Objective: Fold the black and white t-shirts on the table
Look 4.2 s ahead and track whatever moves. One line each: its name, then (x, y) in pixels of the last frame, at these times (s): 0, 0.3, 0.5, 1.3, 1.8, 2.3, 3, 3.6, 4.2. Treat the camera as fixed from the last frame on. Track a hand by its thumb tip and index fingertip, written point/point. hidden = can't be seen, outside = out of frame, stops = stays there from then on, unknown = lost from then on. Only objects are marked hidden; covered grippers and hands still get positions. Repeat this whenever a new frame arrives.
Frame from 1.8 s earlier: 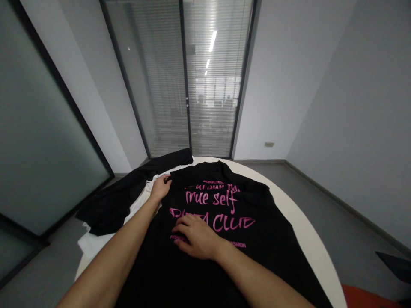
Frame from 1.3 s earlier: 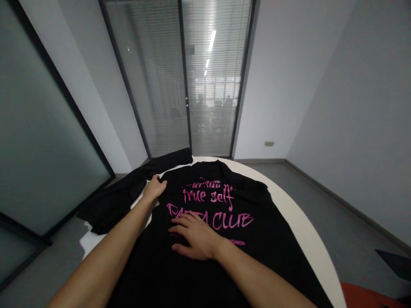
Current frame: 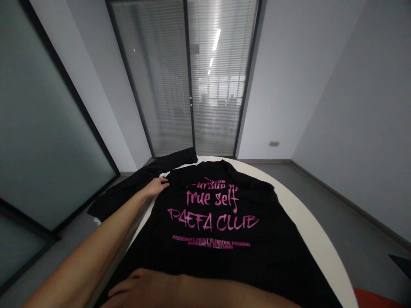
left hand: (171, 184)/(171, 183) (170, 190)/(171, 183) (181, 189)/(181, 178) (199, 195)/(199, 188) (199, 195)/(199, 188) (199, 195)/(198, 189) (199, 195)/(198, 188) (205, 199)/(206, 195) (192, 222)/(195, 220)
right hand: outside (169, 263)/(171, 259) (212, 191)/(211, 191) (251, 168)/(257, 161) (273, 171)/(276, 174) (255, 172)/(257, 172) (253, 191)/(254, 188) (249, 182)/(247, 186) (247, 221)/(246, 219)

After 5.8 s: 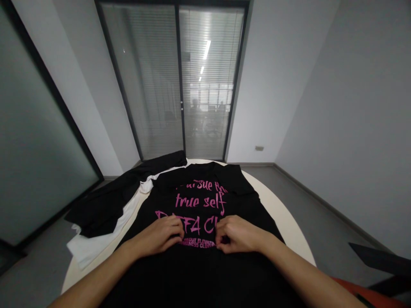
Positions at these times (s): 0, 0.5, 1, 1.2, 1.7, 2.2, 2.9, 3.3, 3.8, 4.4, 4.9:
black t-shirt with pink lettering: (198, 236) (198, 244) (199, 238) (199, 235) (199, 231) (200, 229) (198, 227) (198, 227) (198, 228) (201, 233) (199, 229)
left hand: (181, 239)/(183, 242) (180, 250)/(180, 255) (171, 185)/(172, 180) (170, 175)/(169, 171) (179, 177)/(175, 180) (178, 169)/(177, 171) (173, 165)/(173, 162) (169, 167)/(173, 163) (165, 174)/(166, 168) (166, 178)/(168, 172) (195, 213)/(202, 207)
right hand: (221, 248)/(219, 249) (225, 264)/(221, 262) (228, 189)/(227, 187) (228, 182)/(230, 179) (227, 181)/(229, 180) (227, 181)/(228, 181) (227, 181)/(227, 181) (225, 180)/(227, 181) (241, 181)/(245, 176) (244, 177)/(246, 174) (240, 180)/(244, 177)

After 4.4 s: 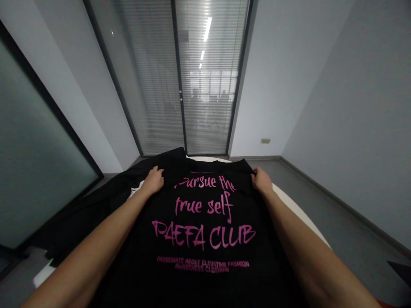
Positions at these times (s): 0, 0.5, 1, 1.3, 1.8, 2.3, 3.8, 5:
black t-shirt with pink lettering: (203, 240) (201, 238) (200, 238) (200, 239) (201, 239) (201, 239) (194, 240) (191, 243)
left hand: (162, 177)/(164, 170) (196, 222)/(203, 214) (224, 243)/(224, 217) (245, 307)/(254, 272) outside outside (217, 223)/(216, 207) (252, 280)/(255, 272)
right hand: (252, 174)/(254, 171) (248, 179)/(252, 175) (253, 183)/(259, 186) (255, 183)/(260, 184) (255, 186)/(259, 184) (253, 183)/(258, 185) (220, 186)/(219, 179) (232, 207)/(229, 205)

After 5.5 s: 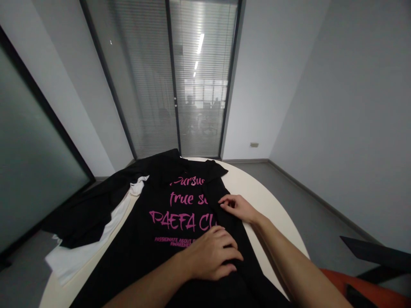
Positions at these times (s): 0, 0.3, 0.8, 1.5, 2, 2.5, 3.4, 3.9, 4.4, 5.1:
left hand: (236, 273)/(243, 259) (238, 287)/(244, 281) outside outside outside outside outside unknown
right hand: (221, 206)/(219, 204) (221, 205)/(219, 205) (221, 205)/(218, 205) (203, 195)/(212, 195) (202, 182)/(205, 184) (204, 189)/(201, 187) (218, 188)/(215, 186) (215, 189)/(215, 189) (225, 187)/(226, 184) (218, 159)/(216, 155)

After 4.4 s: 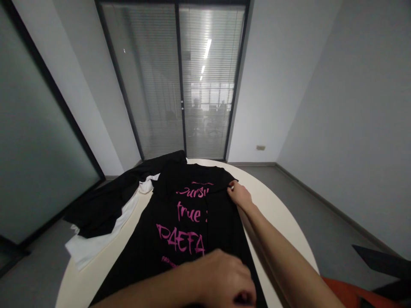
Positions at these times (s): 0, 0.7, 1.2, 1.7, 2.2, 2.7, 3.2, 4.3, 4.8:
black t-shirt with pink lettering: (190, 238) (192, 226) (192, 225) (191, 224) (191, 225) (193, 233) (191, 235) (192, 232) (198, 230)
right hand: (229, 188)/(230, 186) (223, 161)/(221, 156) (224, 170)/(225, 167) (223, 167)/(224, 162) (207, 172)/(212, 170) (207, 180)/(210, 177) (207, 179)/(208, 181) stops

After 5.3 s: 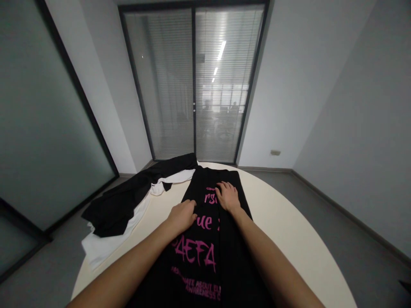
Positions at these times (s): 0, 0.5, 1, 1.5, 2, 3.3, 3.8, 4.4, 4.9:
black t-shirt with pink lettering: (209, 240) (207, 242) (205, 239) (207, 239) (210, 243) (218, 249) (218, 249) (218, 239) (218, 233)
left hand: (195, 215)/(196, 208) (193, 219)/(200, 208) (190, 222)/(200, 216) (190, 247)/(204, 222) (190, 280)/(206, 241) outside/(222, 302) (220, 282)/(224, 272) (191, 192)/(193, 190) (201, 184)/(203, 184)
right hand: (217, 188)/(217, 185) (207, 186)/(209, 189) (200, 185)/(202, 177) (208, 186)/(209, 175) (210, 187)/(211, 179) (218, 205)/(209, 202) (220, 203)/(212, 198) (237, 190)/(238, 184) (239, 184)/(236, 181)

